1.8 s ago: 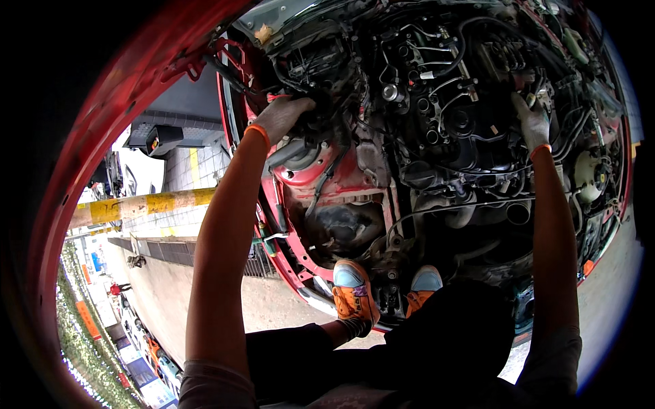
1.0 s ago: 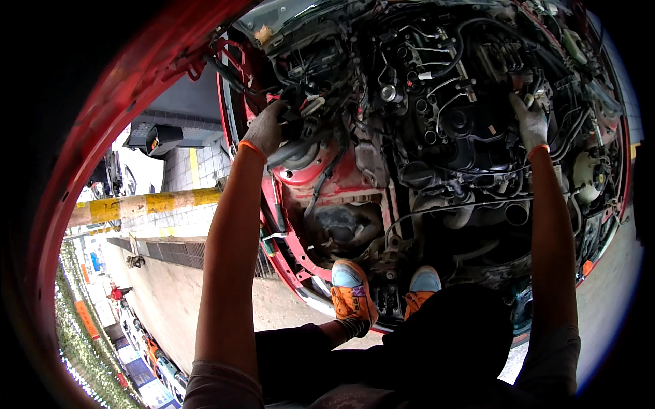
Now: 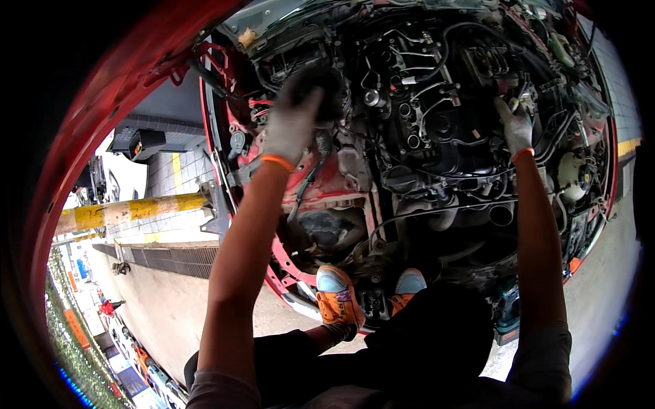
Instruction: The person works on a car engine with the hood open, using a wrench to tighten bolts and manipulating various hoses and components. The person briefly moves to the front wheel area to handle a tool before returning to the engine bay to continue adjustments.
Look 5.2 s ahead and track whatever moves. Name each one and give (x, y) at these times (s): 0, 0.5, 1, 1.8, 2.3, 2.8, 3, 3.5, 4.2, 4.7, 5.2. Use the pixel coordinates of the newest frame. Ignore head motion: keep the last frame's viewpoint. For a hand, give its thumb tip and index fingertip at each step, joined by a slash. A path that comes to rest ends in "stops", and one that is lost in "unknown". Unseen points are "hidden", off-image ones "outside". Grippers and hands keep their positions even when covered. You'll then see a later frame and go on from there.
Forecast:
black domed filter cap: (319, 90) (371, 100) (372, 101) (370, 102) (370, 104) (370, 108) (367, 108) (374, 101) stops
silver socket wrench: (297, 105) (297, 105) (297, 105) (297, 105) (297, 105) (297, 105) (297, 105) (297, 105) (292, 109) (392, 138) (389, 137)
left hand: (320, 90)/(317, 74) (377, 118)/(373, 88) (366, 106)/(368, 78) (353, 103)/(369, 79) (366, 113)/(364, 84) (359, 117)/(366, 82) (365, 117)/(366, 82) (377, 93)/(367, 80) (298, 132)/(291, 107) (386, 126)/(374, 131) (385, 135)/(367, 133)

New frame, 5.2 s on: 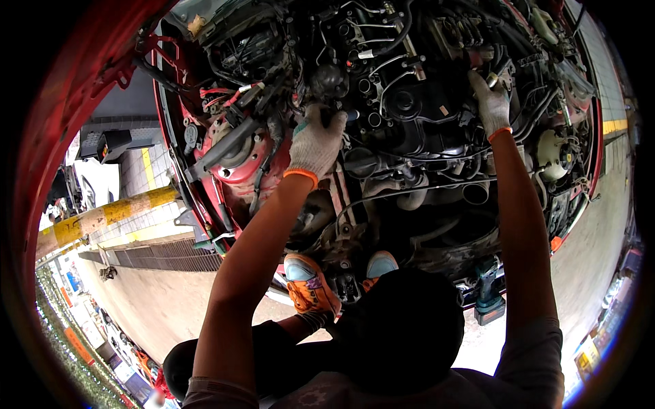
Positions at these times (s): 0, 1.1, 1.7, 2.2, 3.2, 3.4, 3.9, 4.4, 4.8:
silver socket wrench: (349, 116) (362, 125) (363, 124) (365, 122) (372, 130) (373, 131) (370, 136) (301, 108) (245, 91)
left hand: (341, 115)/(324, 114) (368, 133)/(356, 111) (351, 124)/(364, 115) (374, 124)/(357, 109) (374, 129)/(365, 117) (372, 128)/(362, 117) (371, 136)/(362, 122) (324, 98)/(307, 83) (247, 106)/(235, 103)
right hand: (469, 76)/(479, 83) (469, 75)/(475, 84) (469, 76)/(475, 88) (470, 78)/(480, 83) (477, 80)/(479, 83) (476, 81)/(478, 83) (480, 84)/(480, 85) (479, 78)/(482, 83) (467, 73)/(474, 85)

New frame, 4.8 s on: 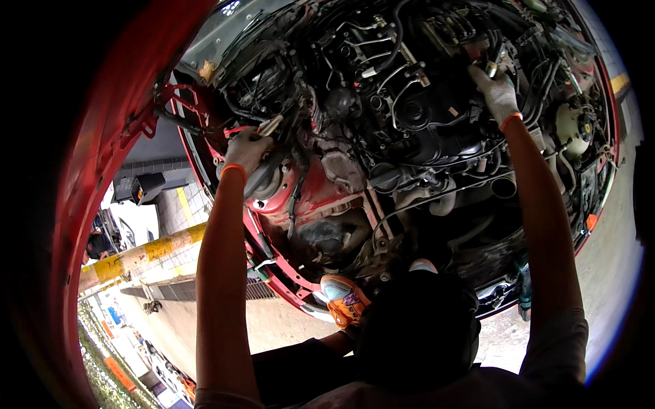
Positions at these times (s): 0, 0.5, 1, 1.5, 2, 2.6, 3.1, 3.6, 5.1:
silver socket wrench with black tip: (272, 126) (351, 108) (363, 104) (367, 107) hidden hidden hidden hidden hidden
left hand: (270, 139)/(259, 138) (348, 110)/(326, 113) (367, 101)/(362, 100) (362, 111)/(353, 107) (374, 109)/(357, 109) (361, 114)/(359, 101) (362, 119)/(360, 106) (356, 107)/(359, 104) (329, 48)/(322, 45)
right hand: (469, 66)/(480, 76) (468, 68)/(476, 74) (469, 68)/(477, 76) (469, 71)/(478, 78) (471, 75)/(475, 79) (471, 74)/(476, 79) (471, 77)/(475, 76) (466, 70)/(474, 74) (436, 76)/(445, 67)

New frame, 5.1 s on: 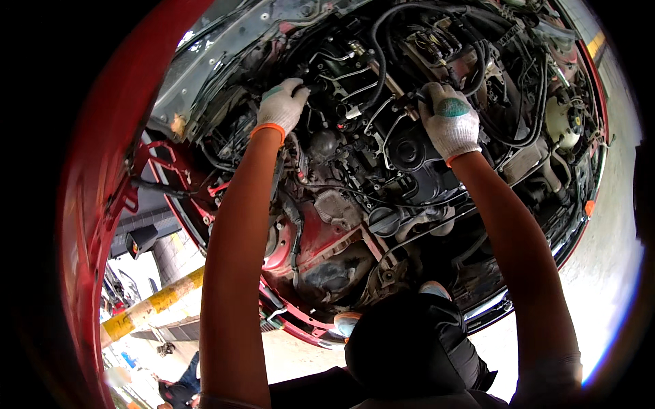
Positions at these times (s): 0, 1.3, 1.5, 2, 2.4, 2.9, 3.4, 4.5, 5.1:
silver socket wrench with black tip: hidden hidden hidden hidden hidden (300, 135) (329, 114) (333, 123) (334, 124)
left hand: (305, 85)/(296, 81) (311, 97)/(309, 84) (312, 97)/(310, 85) (312, 107)/(296, 94) (348, 184)/(339, 157) (295, 150)/(286, 146) (332, 120)/(320, 110) (334, 121)/(327, 108) (335, 122)/(329, 106)
right hand: (424, 103)/(432, 91) (429, 113)/(433, 100) (426, 114)/(432, 99) (421, 101)/(426, 86) (399, 74)/(387, 62) (431, 89)/(437, 76) (437, 112)/(434, 100) (436, 116)/(434, 106) (438, 120)/(434, 111)

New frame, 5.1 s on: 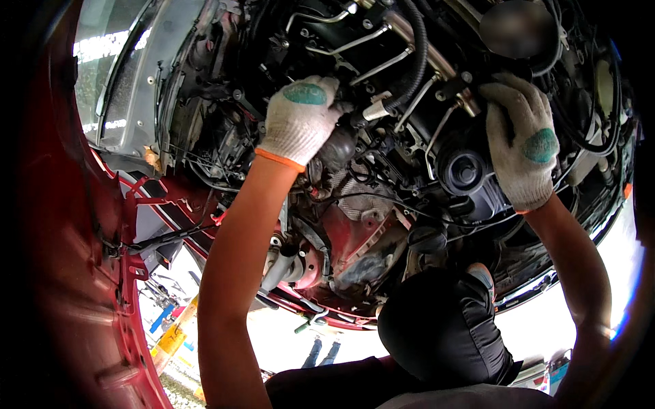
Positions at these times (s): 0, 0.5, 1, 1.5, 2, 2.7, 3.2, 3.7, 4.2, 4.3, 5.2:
pair of long rubber hoses: (609, 107) (609, 107) (609, 107) (609, 107) (609, 107) (609, 107) (609, 107) (609, 107) (615, 90) (607, 72) (466, 128)
left hand: (343, 105)/(330, 83) (293, 126)/(278, 101) (240, 307)/(235, 298) (246, 250)/(244, 238) (200, 175)/(197, 162) (295, 171)/(284, 140) (366, 209)/(353, 188) (383, 217)/(380, 199) (356, 199)/(370, 197) (358, 202)/(373, 202) (361, 191)/(374, 159)
right hand: (497, 108)/(492, 94) (480, 95)/(479, 78) (471, 78)/(468, 57) (491, 95)/(479, 72) (544, 58)/(527, 33) (544, 46)/(523, 24) (496, 120)/(493, 93) (491, 112)/(483, 93) (598, 84)/(612, 77) unknown

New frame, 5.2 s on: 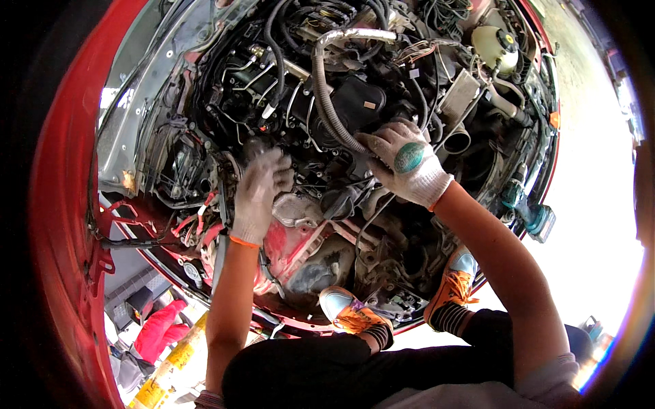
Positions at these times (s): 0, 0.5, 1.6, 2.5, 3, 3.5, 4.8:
pair of long rubber hoses: (323, 102) (453, 36) (437, 65) stops
left hand: (267, 165)/(278, 150) (345, 62)/(340, 42) (217, 218)/(212, 209) (224, 223)/(218, 210) (230, 222)/(211, 204) (233, 222)/(213, 201) (235, 217)/(217, 199)
right hand: (375, 163)/(364, 135) (421, 78)/(432, 71) (260, 172)/(257, 165) (242, 173)/(251, 152) (249, 181)/(252, 161) (235, 173)/(237, 153) (233, 187)/(241, 149)

